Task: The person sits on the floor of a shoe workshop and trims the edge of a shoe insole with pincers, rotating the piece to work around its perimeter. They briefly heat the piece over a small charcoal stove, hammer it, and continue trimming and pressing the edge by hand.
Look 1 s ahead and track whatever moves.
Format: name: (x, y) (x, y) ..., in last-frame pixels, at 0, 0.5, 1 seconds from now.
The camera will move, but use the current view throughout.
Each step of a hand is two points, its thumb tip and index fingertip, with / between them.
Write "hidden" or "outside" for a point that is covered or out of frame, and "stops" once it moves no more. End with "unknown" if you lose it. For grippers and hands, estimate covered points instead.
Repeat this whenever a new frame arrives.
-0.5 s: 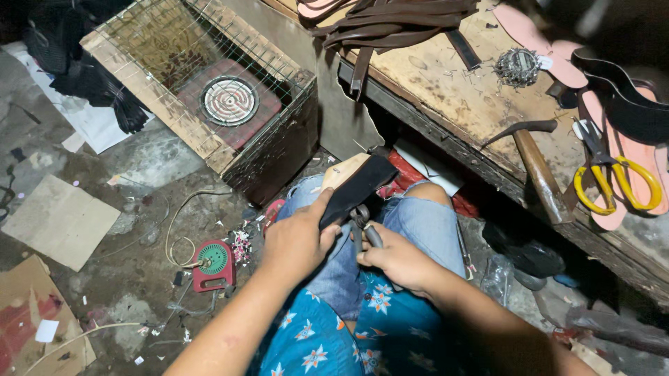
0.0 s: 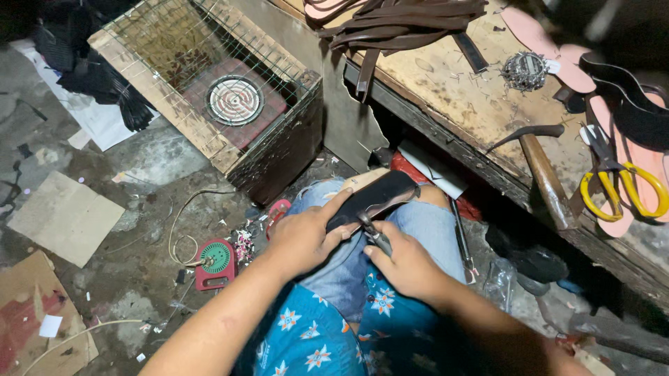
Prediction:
left hand: (349, 234)/(347, 190) (335, 222)/(350, 188) (342, 235)/(351, 199)
right hand: (372, 250)/(375, 226) (368, 258)/(360, 247) (369, 264)/(368, 224)

